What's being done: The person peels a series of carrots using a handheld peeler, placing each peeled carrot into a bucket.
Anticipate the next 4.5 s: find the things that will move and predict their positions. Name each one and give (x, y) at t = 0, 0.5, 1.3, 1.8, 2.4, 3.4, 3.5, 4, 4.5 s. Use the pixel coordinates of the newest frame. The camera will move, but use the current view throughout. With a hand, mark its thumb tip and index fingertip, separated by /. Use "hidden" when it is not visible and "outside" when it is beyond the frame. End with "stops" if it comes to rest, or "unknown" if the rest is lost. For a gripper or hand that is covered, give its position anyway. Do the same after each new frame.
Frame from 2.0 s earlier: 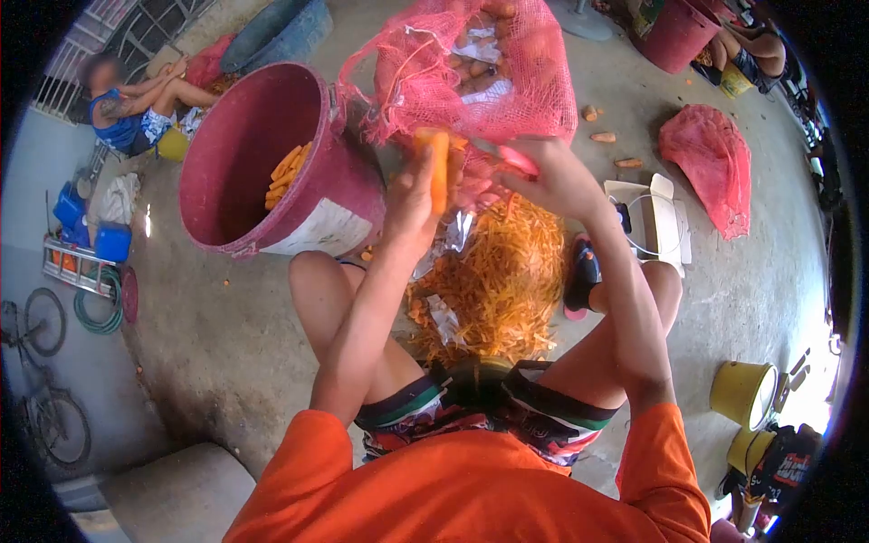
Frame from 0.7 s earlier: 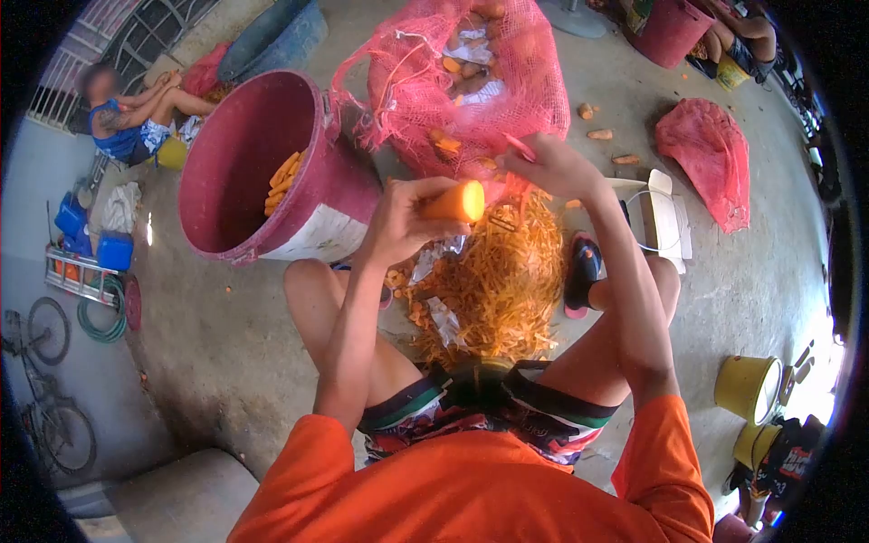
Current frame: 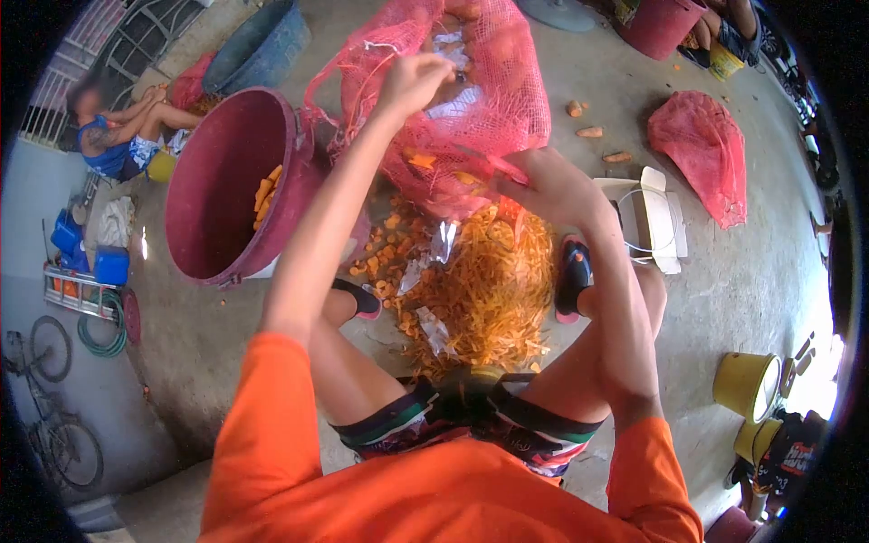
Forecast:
tapered orange carrot: hidden (422, 48) (387, 202) (380, 218) (416, 224) (418, 245) stops
small pink-handled knife: (501, 166) (517, 153) (448, 196) (502, 163) (509, 140) (505, 152) (534, 123) (485, 190) (536, 132)
orange handheld peeler: (508, 209) (488, 217) (454, 232) (468, 188) (465, 174) (456, 181) (474, 166) (440, 223) (474, 172)
left hand: (449, 64)/(444, 67) (419, 47)/(393, 34) (416, 202)/(396, 202) (353, 177)/(374, 177) (410, 184)/(432, 185) (420, 205)/(445, 202) (414, 200)/(438, 197) (414, 192)/(429, 189) (416, 199)/(430, 193)
right hand: (505, 182)/(500, 168) (526, 169)/(528, 159) (450, 213)/(442, 188) (465, 189)/(471, 173) (469, 162)/(469, 147) (465, 178)/(463, 161) (473, 164)/(471, 145) (449, 215)/(441, 197) (476, 174)/(475, 146)

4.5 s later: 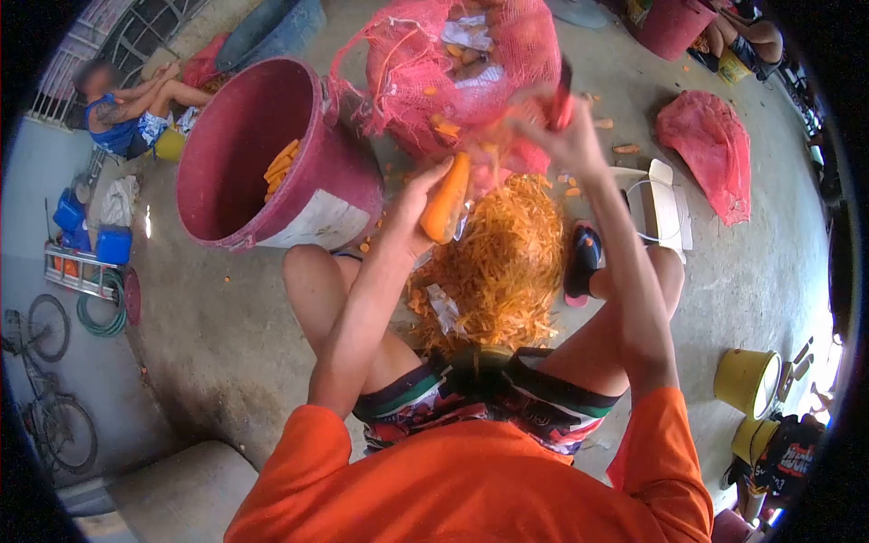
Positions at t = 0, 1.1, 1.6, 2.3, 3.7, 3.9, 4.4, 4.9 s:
small pink-handled knife: (563, 99) (533, 142) (529, 128) (518, 147) (513, 151) (543, 116) (510, 149) (504, 132)
orange handheld peeler: (505, 133) (476, 169) (475, 156) (463, 178) (462, 191) (481, 153) (464, 189) (454, 177)
left hand: (448, 155)/(460, 153) (437, 148)/(460, 150) (440, 153)/(457, 151) (430, 155)/(445, 156) (439, 159)/(457, 158) (436, 160)/(457, 163) (437, 164)/(453, 162) (429, 147)/(450, 143)
right hand: (507, 134)/(507, 109) (490, 150)/(493, 132) (483, 149)/(482, 130) (472, 172)/(467, 153) (476, 177)/(467, 157) (492, 145)/(489, 123) (469, 186)/(460, 166) (462, 165)/(456, 146)

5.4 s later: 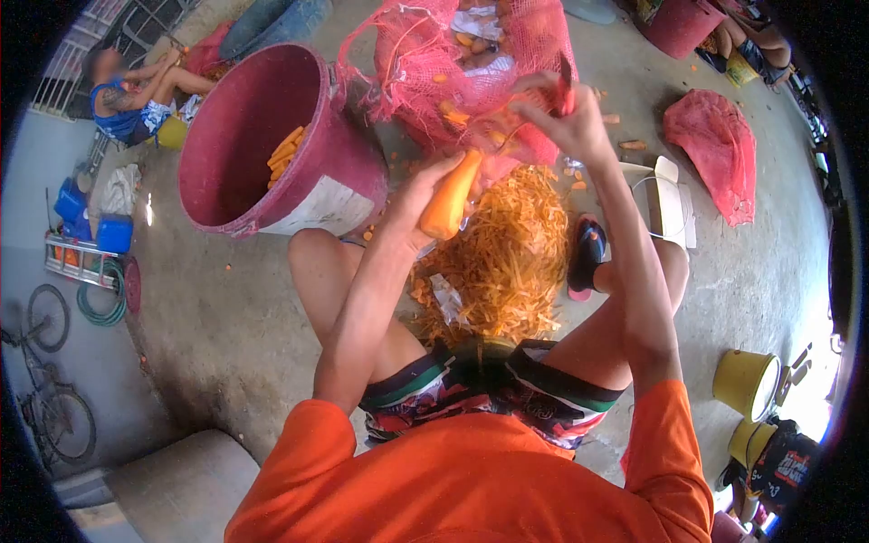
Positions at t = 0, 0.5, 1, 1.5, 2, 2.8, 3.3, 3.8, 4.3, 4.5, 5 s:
tapered orange carrot: (449, 197) (448, 195) (470, 184) (449, 148) (439, 166) (432, 154) (285, 140) hidden hidden hidden hidden
small pink-handled knife: (565, 90) (530, 138) (571, 107) (482, 154) (484, 153) (472, 156) (515, 160) (526, 157) stops
orange handheld peeler: (509, 125) (472, 187) (526, 129) (497, 183) (498, 193) (480, 197) (524, 199) (539, 201) (550, 191) stops
left hand: (457, 154)/(477, 154) (455, 142)/(474, 143) (477, 182)/(477, 168) (471, 155)/(455, 132) (455, 174)/(455, 169) (457, 158)/(444, 153) (249, 153)/(292, 106) (485, 39)/(487, 37) (436, 20)/(423, 3) (437, 11)/(415, 19) (450, 44)/(447, 24)
right hand: (514, 107)/(513, 89) (483, 169)/(478, 149) (535, 114)/(537, 97) (496, 165)/(486, 143) (492, 160)/(495, 151) (476, 171)/(472, 152) (513, 181)/(523, 166) (529, 176)/(526, 156) (536, 163)/(543, 153) stops

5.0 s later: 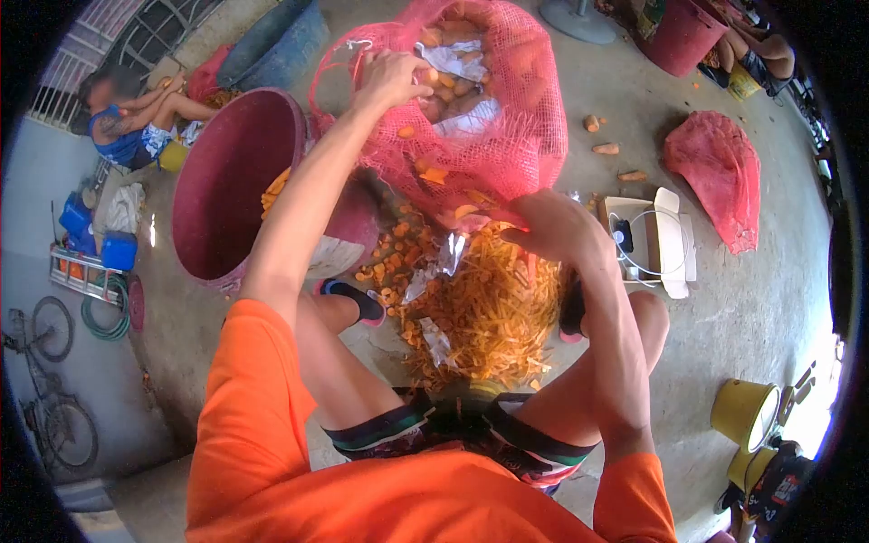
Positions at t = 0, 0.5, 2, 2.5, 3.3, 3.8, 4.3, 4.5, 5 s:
thick orange carrot: hidden (336, 162) (410, 241) (419, 256) (419, 260) (412, 258) (413, 258) (411, 257) (412, 264)
small pink-handled knife: (504, 216) (493, 212) (471, 221) (490, 207) (482, 224) (543, 149) (474, 232) (545, 148) (486, 203)
orange handheld peeler: (527, 265) (500, 256) (422, 268) (435, 239) (430, 261) (474, 189) (418, 274) (475, 193) (435, 235)
left hand: (429, 90)/(425, 66) (296, 150)/(349, 127) (395, 196)/(431, 193) (411, 206)/(437, 203) (410, 206)/(433, 205) (408, 209)/(434, 208) (407, 206)/(433, 206) (411, 211)/(437, 212) (410, 213)/(426, 210)
right hand: (512, 235)/(518, 216) (496, 238)/(495, 218) (429, 261)/(422, 236) (444, 237)/(438, 222) (442, 249)/(434, 233) (476, 190)/(479, 167) (439, 251)/(429, 240) (482, 179)/(483, 160) (442, 233)/(437, 216)

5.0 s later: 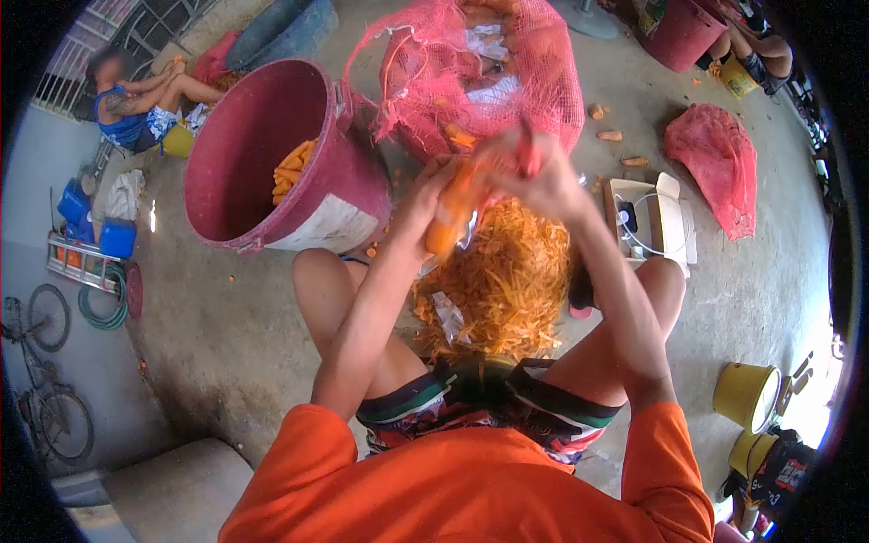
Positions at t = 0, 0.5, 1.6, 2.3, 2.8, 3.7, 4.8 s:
small pink-handled knife: (527, 149) (548, 123) (564, 117) (550, 142) (529, 161) (537, 147) (513, 191)
orange handheld peeler: (479, 178) (497, 154) (515, 143) (498, 173) (472, 208) (485, 176) (460, 223)
right hand: (486, 176)/(482, 160) (504, 141)/(507, 125) (518, 137)/(519, 121) (501, 164)/(498, 146) (493, 178)/(489, 161) (493, 171)/(490, 157) (473, 206)/(463, 190)

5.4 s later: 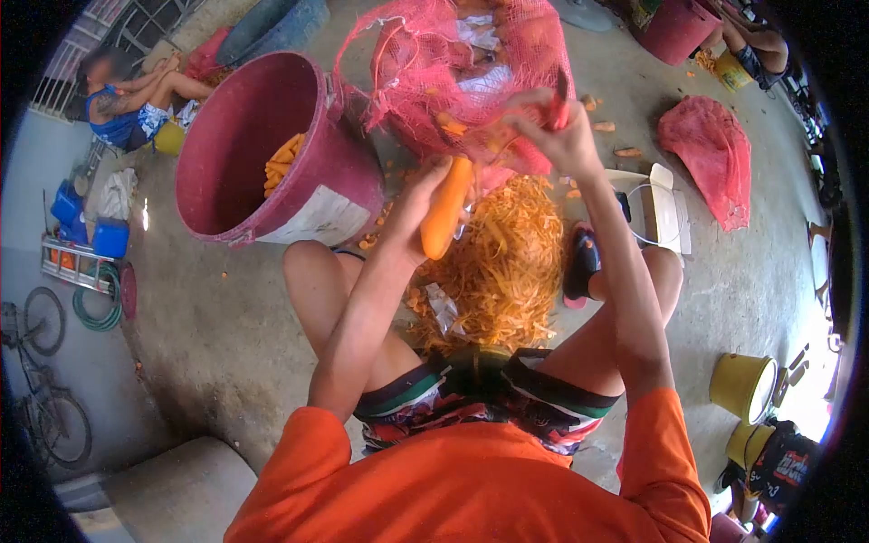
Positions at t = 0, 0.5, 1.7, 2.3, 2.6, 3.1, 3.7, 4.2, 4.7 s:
thick orange carrot: (445, 208) (444, 207) (424, 157) (442, 162) (441, 166) (436, 173) (435, 167) (410, 204) hidden
small pink-handled knife: (559, 102) (565, 96) (533, 125) (467, 163) (490, 150) (478, 160) (471, 169) (514, 149) (510, 164)
orange handheld peeler: (501, 136) (507, 134) (506, 150) (483, 197) (503, 193) (491, 200) (480, 205) (508, 199) (528, 211)
left hand: (443, 158)/(466, 165) (442, 157)/(464, 163) (405, 151)/(413, 141) (459, 177)/(454, 158) (462, 182)/(458, 167) (454, 187)/(453, 176) (455, 170)/(446, 160) (426, 226)/(412, 177) (373, 46)/(393, 43)
right hand: (503, 136)/(501, 116) (511, 116)/(511, 106) (526, 144)/(525, 130) (473, 172)/(482, 159) (483, 159)/(499, 154) (485, 168)/(488, 156) (477, 187)/(465, 168) (504, 171)/(514, 166) (513, 178)/(516, 168)

